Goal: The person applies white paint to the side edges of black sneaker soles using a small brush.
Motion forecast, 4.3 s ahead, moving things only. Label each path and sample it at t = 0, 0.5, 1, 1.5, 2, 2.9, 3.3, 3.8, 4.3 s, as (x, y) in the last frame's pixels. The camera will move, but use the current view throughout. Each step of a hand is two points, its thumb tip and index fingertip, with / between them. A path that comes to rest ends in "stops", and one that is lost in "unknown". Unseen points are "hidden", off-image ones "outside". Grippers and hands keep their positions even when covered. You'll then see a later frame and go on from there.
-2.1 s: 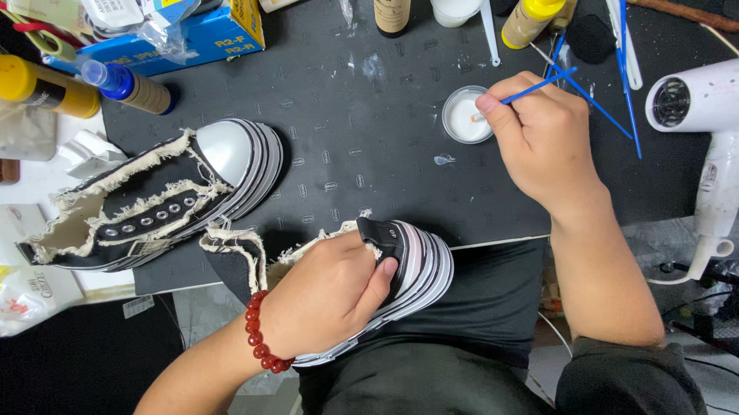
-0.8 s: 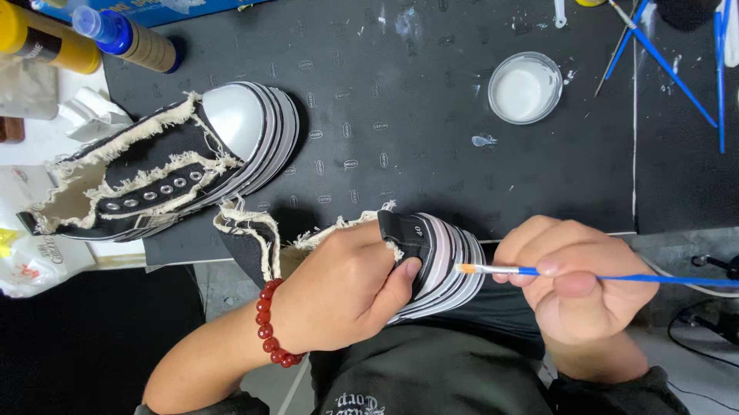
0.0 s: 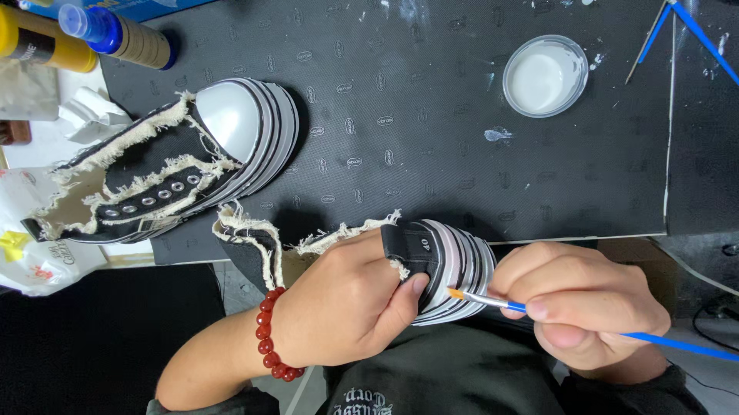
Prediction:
blue-handled flat paintbrush: (600, 326) (596, 335) (597, 329) (605, 317) (604, 318) (617, 285) (613, 295) (621, 270) (569, 242)
left hand: (419, 286)/(415, 282) (419, 289)/(405, 290) (419, 290)/(405, 290) (419, 290)/(404, 292) (420, 291)/(405, 290) (423, 294)/(408, 294) (421, 294)/(397, 298) (421, 293)/(393, 300) (415, 293)/(389, 301)
right hand: (566, 333)/(541, 300) (564, 343)/(540, 307) (561, 335)/(542, 300) (569, 327)/(546, 292) (573, 327)/(541, 288) (581, 290)/(544, 265) (569, 299)/(542, 275) (581, 273)/(552, 252) (580, 240)/(544, 251)

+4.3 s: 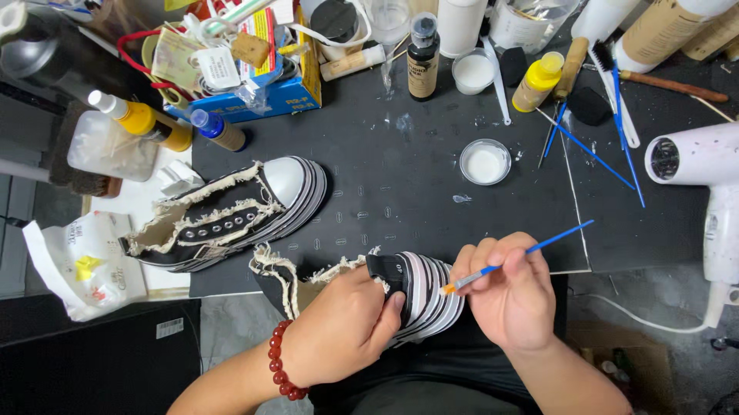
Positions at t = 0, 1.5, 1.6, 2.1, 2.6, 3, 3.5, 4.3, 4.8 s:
black frayed canvas sneaker with pinkish toe cap: (358, 295) (340, 270) (344, 267) (327, 280) (318, 284) (318, 284) (319, 286) (317, 298) (319, 292)
blue-handled flat paintbrush: (517, 256) (568, 127) (626, 129) (575, 300) (541, 346) (539, 336) (554, 324) (569, 342) (549, 351)
left hand: (402, 303)/(382, 313) (428, 260)/(406, 272) (427, 264)/(404, 278) (392, 291)/(376, 304) (384, 295)/(377, 305) (385, 292)/(375, 303) (385, 292)/(369, 305) (380, 292)/(382, 304) (385, 282)/(381, 297)
right hand: (525, 254)/(500, 265) (517, 124)/(522, 136) (556, 119)/(554, 132) (560, 310)/(529, 299) (517, 358)/(494, 333) (518, 342)/(500, 317) (529, 320)/(509, 298) (526, 334)/(516, 307) (514, 347)/(508, 322)

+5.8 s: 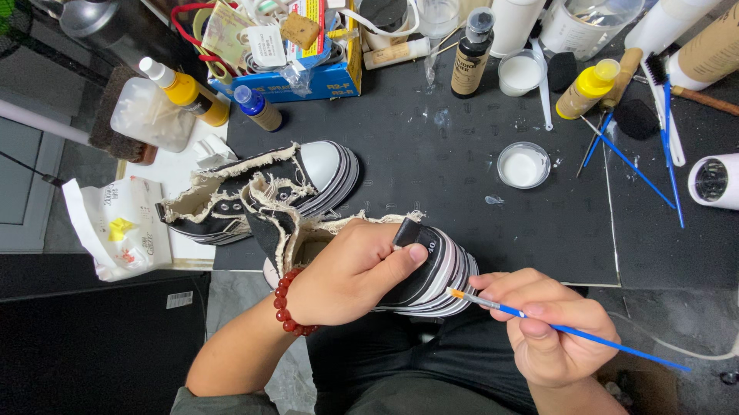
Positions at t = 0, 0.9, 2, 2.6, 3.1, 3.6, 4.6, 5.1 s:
blue-handled flat paintbrush: (568, 331) (564, 350) (520, 369) (513, 371) (520, 373) (524, 372) (523, 375) (515, 378)
right hand: (535, 322)/(535, 305) (527, 344)/(525, 321) (484, 363)/(493, 338) (483, 367)/(492, 338) (489, 366)/(500, 338) (494, 365)/(502, 340) (490, 368)/(501, 340) (481, 366)/(492, 342)

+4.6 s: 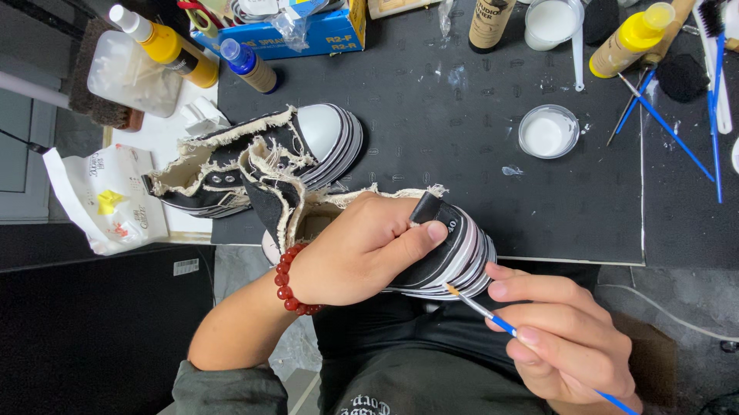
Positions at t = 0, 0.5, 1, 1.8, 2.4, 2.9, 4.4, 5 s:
black frayed canvas sneaker with pinkish toe cap: (365, 231) (367, 230) (365, 231) (365, 233) (365, 237) (372, 242) (377, 246) (371, 254)
blue-handled flat paintbrush: (557, 361) (547, 364) (551, 364) (568, 350) (595, 342) (603, 342) (617, 338) (700, 185)
left hand: (440, 227)/(430, 246) (442, 230)/(434, 249) (443, 229)/(432, 247) (441, 231)/(435, 248) (438, 240)/(431, 256) (443, 250)/(448, 261) (442, 265)/(427, 274) (438, 296)/(396, 294)
right hand: (518, 352)/(531, 321) (507, 349)/(520, 324) (511, 350)/(526, 325) (539, 336)/(558, 314) (549, 320)/(557, 302) (563, 322)/(576, 305) (566, 324)/(574, 297) (659, 153)/(658, 165)

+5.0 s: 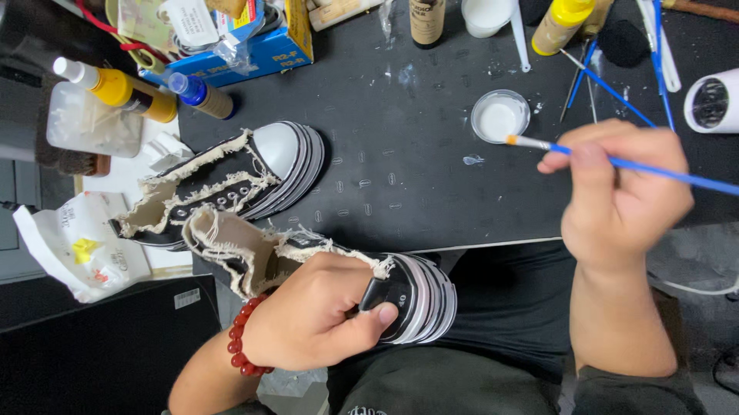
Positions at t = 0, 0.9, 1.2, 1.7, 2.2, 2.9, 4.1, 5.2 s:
black frayed canvas sneaker with pinkish toe cap: (318, 280) (325, 286) (321, 283) (309, 297) (295, 307) (298, 301) stops
blue-handled flat paintbrush: (629, 165) (575, 83) (575, 85) (581, 86) (580, 316) (537, 385) (520, 390) (522, 393)
left hand: (387, 313)/(348, 316) (407, 301)/(382, 321) (407, 288)/(383, 307) (386, 311)/(363, 327) (368, 319)/(351, 337) (371, 313)/(358, 332) stops
right hand: (586, 138)/(590, 149) (527, 91)/(536, 98) (529, 86)/(535, 94) (532, 85)/(540, 95) (570, 320)/(553, 297) (503, 388)/(493, 349) (493, 397)/(492, 356) (498, 401)/(495, 359)

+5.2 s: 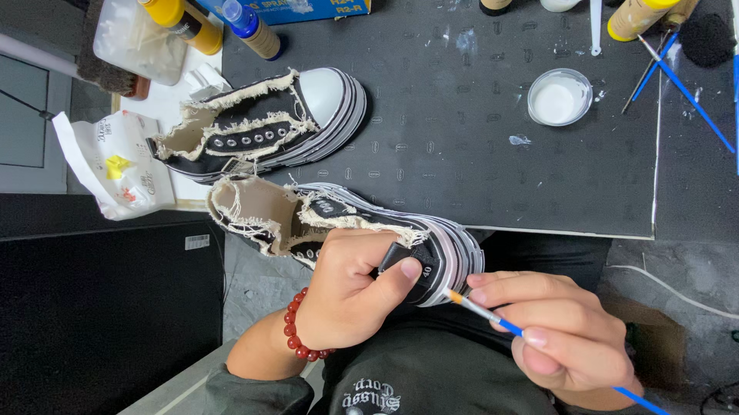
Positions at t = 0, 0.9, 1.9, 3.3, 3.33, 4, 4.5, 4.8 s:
blue-handled flat paintbrush: (572, 360) (581, 356) (602, 327) (568, 365) (567, 368) (569, 345) (544, 365) (538, 366)
left hand: (413, 260)/(393, 280) (416, 266)/(391, 288) (418, 270)/(392, 288) (415, 242)/(415, 258) (414, 242)/(416, 258) (413, 240)/(416, 253) (413, 242)/(397, 262) (413, 243)/(397, 261)
right hand: (544, 364)/(544, 324) (550, 355)/(553, 318) (565, 326)/(563, 291) (530, 357)/(541, 326) (532, 358)/(545, 328) (542, 338)/(550, 310) (517, 365)/(528, 333) (502, 354)/(517, 328)

